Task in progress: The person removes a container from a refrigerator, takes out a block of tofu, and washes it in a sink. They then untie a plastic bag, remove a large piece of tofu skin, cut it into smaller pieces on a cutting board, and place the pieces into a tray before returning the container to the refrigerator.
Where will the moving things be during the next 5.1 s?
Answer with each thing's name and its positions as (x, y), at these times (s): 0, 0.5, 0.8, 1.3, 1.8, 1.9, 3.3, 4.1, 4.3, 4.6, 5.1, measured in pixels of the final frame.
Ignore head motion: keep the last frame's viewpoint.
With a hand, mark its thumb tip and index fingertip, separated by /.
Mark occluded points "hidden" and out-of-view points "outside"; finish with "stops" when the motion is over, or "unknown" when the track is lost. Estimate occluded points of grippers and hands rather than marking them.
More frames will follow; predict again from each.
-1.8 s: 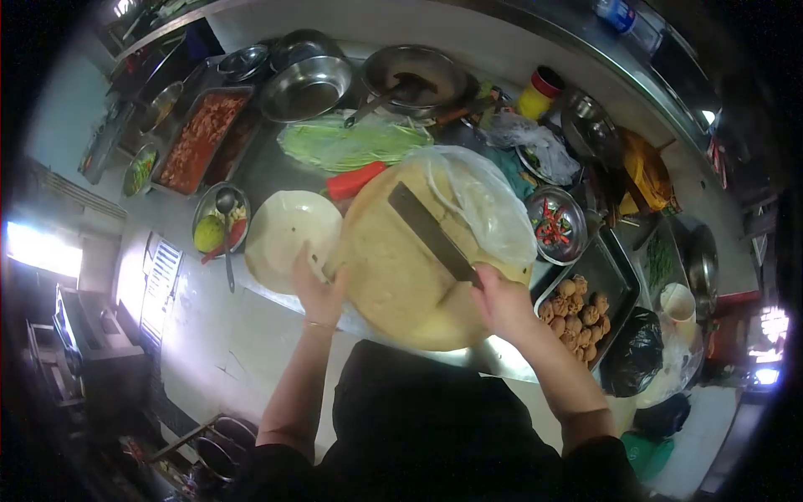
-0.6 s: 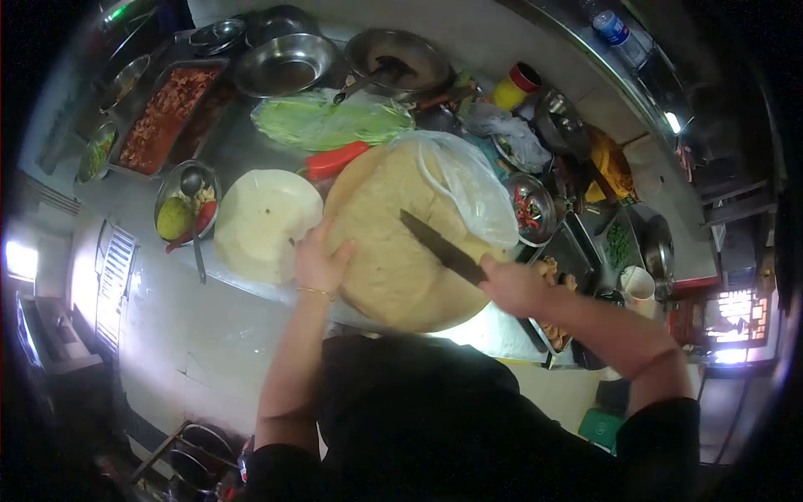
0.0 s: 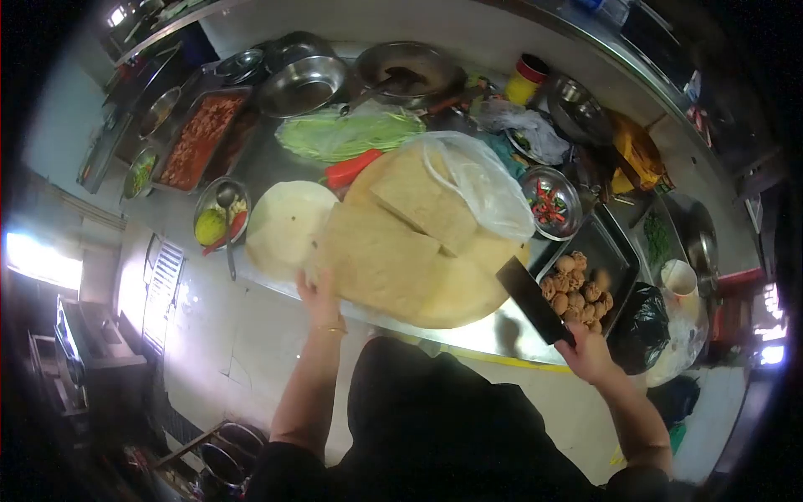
cleaver: (529, 299) (482, 269) (473, 266) stops
large tofu skin piece: (374, 261) (292, 238) (301, 203) hidden hidden hidden hidden hidden hidden hidden hidden
narrow tofu skin piece: (420, 207) (420, 207) (420, 207) hidden hidden hidden (640, 323) (658, 414) (673, 406) (706, 397) (677, 333)
thin translucent tofu bag: (479, 183) (479, 183) (483, 183) (454, 178) (479, 189) (510, 198) (646, 331) (665, 417) (680, 409) (711, 394) (680, 337)
clear plastic bag of food with handles: (679, 341) (679, 341) (679, 341) (679, 341) (679, 341) (679, 341) (679, 341) (679, 341) (679, 341) (681, 345) (708, 346)
left hand: (334, 270)/(318, 263) (263, 248)/(271, 229) (274, 226)/(289, 216) (503, 207)/(508, 205) (590, 347)/(592, 340) (602, 374)/(602, 365) (642, 284)/(638, 286) (677, 388)/(674, 396) (686, 387)/(682, 392) (694, 340)/(700, 329) (736, 318)/(736, 316)
right hand: (559, 345)/(560, 322) (511, 322)/(504, 300) (492, 244)/(493, 228) (445, 200)/(455, 180) (415, 227)/(464, 162) (486, 245)/(533, 196) (665, 376)/(662, 359) (678, 437)/(674, 421) (685, 435)/(681, 424) (710, 419)/(708, 407) (699, 337)/(695, 330)

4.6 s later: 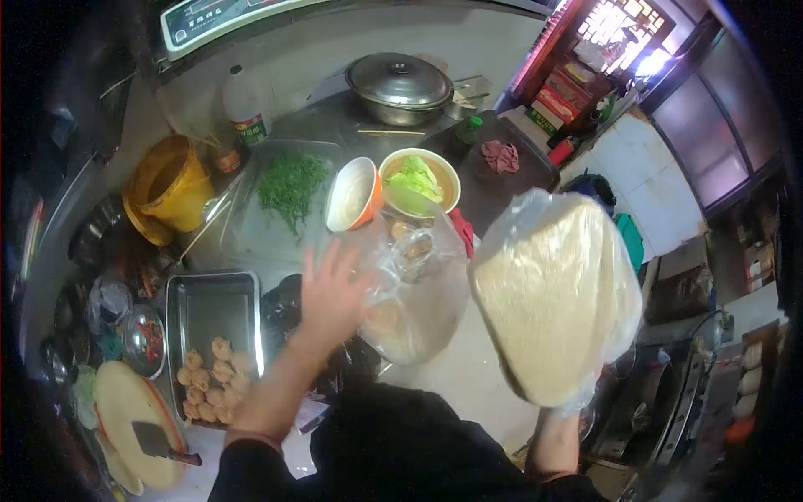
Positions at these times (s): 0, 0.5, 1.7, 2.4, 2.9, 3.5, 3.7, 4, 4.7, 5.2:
cleaver: (153, 439) (153, 439) (153, 439) (153, 439) (153, 439) (153, 439) (153, 439) (153, 439) (131, 417) (107, 405)
narrow tofu skin piece: (555, 301) (393, 275) (354, 266) (354, 266) (354, 266) (354, 266) (354, 266) hidden hidden hidden
thin translucent tofu bag: (558, 295) (403, 274) (357, 265) (357, 265) (357, 265) (357, 265) (357, 265) hidden hidden hidden
clear plastic bag of food with handles: (412, 286) (420, 281) (419, 295) (404, 294) (415, 297) (410, 306) (410, 306) (410, 306) hidden hidden
left hand: (381, 300)/(373, 274) (385, 204)/(402, 186) (468, 326)/(492, 280) (338, 297)/(354, 291) (414, 354)/(403, 337) (392, 452)/(384, 441) (357, 496)/(347, 486) outside outside unknown
right hand: (591, 345)/(573, 318) (421, 254)/(406, 250) (481, 324)/(499, 259) (499, 252)/(496, 241) (486, 251)/(476, 248) (451, 289)/(454, 259) (382, 392)/(371, 376) outside (161, 445)/(147, 438) (118, 462)/(106, 455)

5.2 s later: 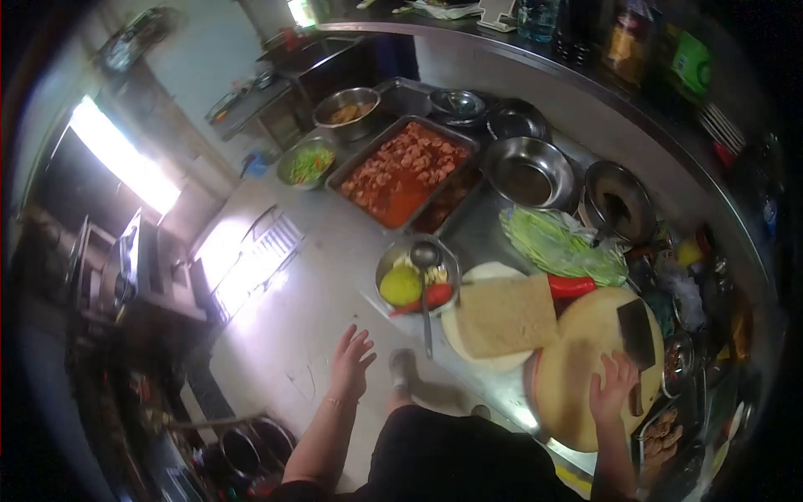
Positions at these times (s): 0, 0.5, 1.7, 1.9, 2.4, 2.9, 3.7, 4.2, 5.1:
steel bowl with garlic, vegetables and ladle: (417, 275) (404, 281) (254, 150) (262, 146) (337, 116) (358, 114) (358, 114) (358, 114) hidden
steel bowl of braised brown slabs: (348, 112) (348, 112) (348, 111) (347, 107) (343, 101) (283, 198) (281, 179) (285, 163) hidden
steel bowl of sliced green peppers: (307, 164) (307, 164) (307, 164) (307, 164) (307, 164) (310, 167) (315, 137) (315, 137) hidden
left hand: (360, 338)/(360, 328) (370, 290)/(364, 289) (241, 167)/(243, 165) (248, 165)/(250, 161) (317, 125)/(320, 125) (310, 139)/(317, 146) (263, 155)/(269, 160) (204, 214)/(206, 218) (197, 159)/(199, 165)
right hand: (599, 378)/(607, 359) (498, 387)/(507, 368) (361, 126)/(368, 126) (361, 124)/(366, 123) (339, 131)/(354, 128) (251, 257)/(268, 266) (270, 208)/(272, 211) (242, 199)/(241, 202) (236, 78)/(238, 71)

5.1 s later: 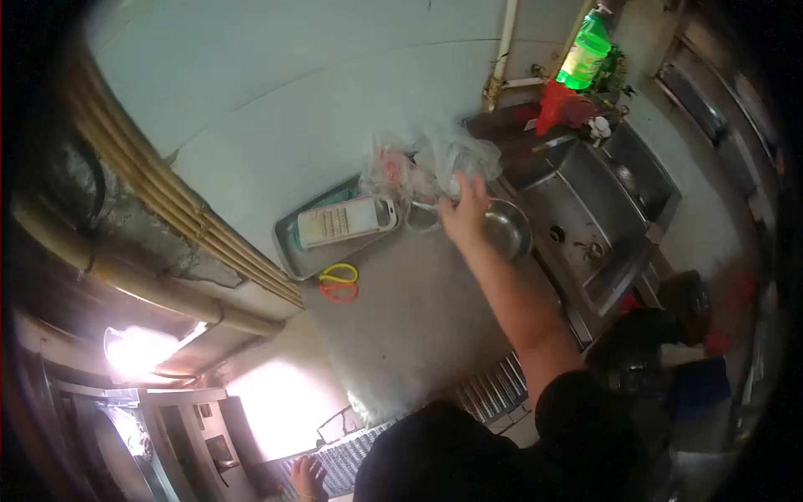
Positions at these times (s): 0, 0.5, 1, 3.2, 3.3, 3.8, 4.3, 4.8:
small crumpled clear plastic bag: (459, 159) (492, 117) (459, 141) hidden hidden hidden hidden hidden
left hand: (307, 458)/(308, 454) (350, 368)/(350, 366) (347, 405)/(347, 398) unknown
right hand: (444, 203)/(458, 179) (504, 57)/(503, 54) (478, 95)/(481, 82) unknown

